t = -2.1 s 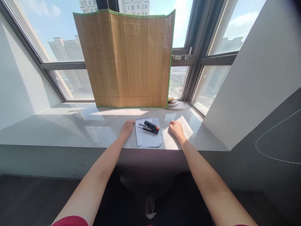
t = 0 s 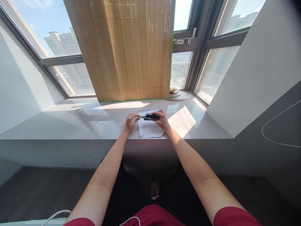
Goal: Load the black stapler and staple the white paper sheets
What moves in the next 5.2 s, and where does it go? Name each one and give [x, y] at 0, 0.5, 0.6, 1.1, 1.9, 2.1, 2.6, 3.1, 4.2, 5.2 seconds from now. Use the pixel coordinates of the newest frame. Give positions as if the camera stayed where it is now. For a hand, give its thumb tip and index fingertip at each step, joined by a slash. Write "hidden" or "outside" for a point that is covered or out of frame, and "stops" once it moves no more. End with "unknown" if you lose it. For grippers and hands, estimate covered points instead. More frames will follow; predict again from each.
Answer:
black stapler with orange button: [152, 117] [152, 116] [153, 116] [151, 117] [150, 119] [150, 121] [173, 120] [172, 121] [168, 122] [168, 122]
left hand: [140, 117]/[140, 117] [139, 117]/[140, 116] [140, 117]/[140, 116] [143, 120]/[142, 119] [145, 122]/[144, 121] [146, 123]/[145, 124] [145, 125]/[145, 126] [154, 132]/[164, 129] stops
right hand: [150, 118]/[150, 115] [152, 116]/[150, 113] [152, 116]/[150, 112] [151, 117]/[149, 113] [149, 120]/[145, 115] [149, 120]/[147, 116] [171, 119]/[170, 116] [170, 121]/[168, 118] [167, 123]/[162, 121] [168, 123]/[162, 121]

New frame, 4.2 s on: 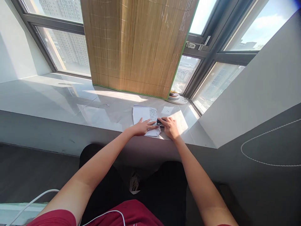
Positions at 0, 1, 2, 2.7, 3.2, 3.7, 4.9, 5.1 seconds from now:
black stapler with orange button: [162, 122] [162, 122] [168, 118] [166, 121] [168, 124] [157, 118] [148, 118] [148, 118]
white paper sheets: [146, 121] [146, 121] [146, 122] [165, 129] [166, 129] [154, 122] [147, 122] [145, 123]
left hand: [146, 129]/[159, 128] [146, 129]/[158, 127] [142, 121]/[150, 114] [104, 114]/[108, 112] [105, 115]/[108, 112] [105, 115]/[109, 113] [132, 118]/[136, 114] [136, 123]/[138, 118]
right hand: [162, 122]/[157, 119] [162, 123]/[157, 120] [166, 119]/[168, 117] [165, 126]/[166, 121] [172, 114]/[169, 114] [157, 110]/[156, 109] [150, 111]/[149, 107] [153, 108]/[151, 108]

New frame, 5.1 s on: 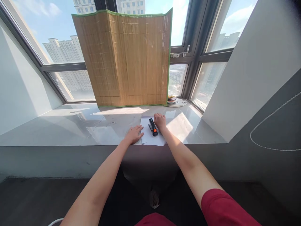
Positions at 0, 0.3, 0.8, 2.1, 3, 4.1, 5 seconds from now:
black stapler with orange button: [153, 127] [151, 125] [150, 126] [150, 124] [156, 112] [152, 123] [152, 124]
small strip of metal staples: hidden hidden hidden hidden [141, 118] hidden [151, 113]
left hand: [143, 133]/[144, 128] [143, 132]/[143, 129] [142, 132]/[141, 127] [133, 123]/[134, 119] [144, 112]/[147, 115] [144, 113]/[146, 113] [153, 114]/[153, 113]
right hand: [156, 116]/[154, 117] [149, 129]/[151, 123] [153, 125]/[150, 122] [151, 126]/[150, 123] [158, 113]/[157, 112] [152, 120]/[152, 120] [153, 115]/[151, 115]

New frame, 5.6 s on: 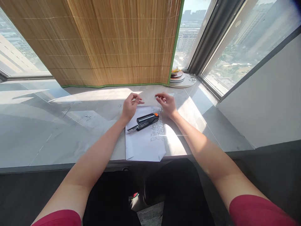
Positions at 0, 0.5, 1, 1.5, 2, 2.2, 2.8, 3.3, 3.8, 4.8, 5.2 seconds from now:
black stapler with orange button: [147, 121] [147, 121] [146, 121] [147, 116] [148, 107] [149, 107] [151, 105] stops
small strip of metal staples: [141, 101] [135, 100] [129, 99] [124, 99] [135, 100] [136, 101] hidden hidden hidden [139, 103] [138, 102]
left hand: [139, 95]/[139, 99] [124, 106]/[125, 103] [122, 102]/[125, 101] [126, 100]/[127, 99] [140, 102]/[137, 101] [140, 103]/[138, 101] [146, 110]/[142, 104] [145, 111]/[143, 106] [143, 110]/[143, 106] [142, 105]/[141, 103] [142, 102]/[139, 102]
right hand: [156, 98]/[155, 97] [166, 100]/[165, 99] [158, 117]/[151, 115] [150, 119]/[150, 114] [150, 111]/[149, 102] [152, 108]/[151, 104] [154, 107]/[153, 102] stops

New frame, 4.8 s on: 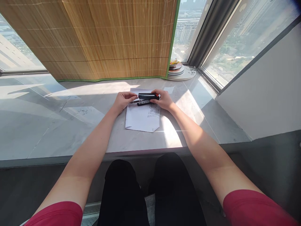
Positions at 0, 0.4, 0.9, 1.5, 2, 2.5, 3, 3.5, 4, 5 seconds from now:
black stapler with orange button: [148, 99] [148, 98] [149, 97] [149, 98] [149, 97] [149, 98] [151, 96] [155, 93] [147, 100] [162, 88]
white paper sheets: [143, 111] [143, 111] [143, 111] [143, 111] [143, 111] [143, 111] [143, 111] [143, 111] [143, 111] [138, 107]
left hand: [139, 98]/[138, 96] [138, 95]/[136, 96] [139, 99]/[137, 96] [140, 102]/[138, 100] [140, 100]/[139, 100] [139, 101]/[138, 101] [139, 101]/[139, 101] [139, 101]/[139, 99] [142, 106]/[141, 100] [131, 99]/[131, 98]
right hand: [151, 100]/[151, 96] [151, 100]/[151, 96] [151, 100]/[151, 96] [152, 100]/[151, 95] [152, 100]/[152, 95] [151, 100]/[152, 95] [153, 97]/[154, 92] [157, 90]/[158, 87] [149, 98]/[149, 94] [166, 84]/[166, 84]

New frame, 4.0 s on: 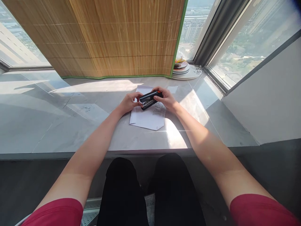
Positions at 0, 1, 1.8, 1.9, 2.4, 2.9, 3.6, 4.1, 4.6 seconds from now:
black stapler with orange button: [150, 99] [165, 87] [158, 95] [157, 97] [155, 97] stops
white paper sheets: [148, 110] [141, 106] [131, 102] [131, 102] [128, 102] [129, 102] [127, 101] [127, 101] [131, 101]
left hand: [145, 104]/[144, 99] [134, 97]/[133, 97] [148, 104]/[147, 97] [148, 106]/[148, 97] [149, 106]/[147, 97] [149, 106]/[147, 98] [145, 103]/[147, 104] [145, 102]/[147, 100] [149, 107]/[149, 97]
right hand: [153, 96]/[152, 93] [170, 83]/[170, 83] [162, 91]/[161, 90] [161, 92]/[159, 91] [156, 96]/[153, 92] [157, 99]/[151, 95] [158, 98]/[152, 94] [154, 99]/[149, 96] [155, 99]/[150, 95]

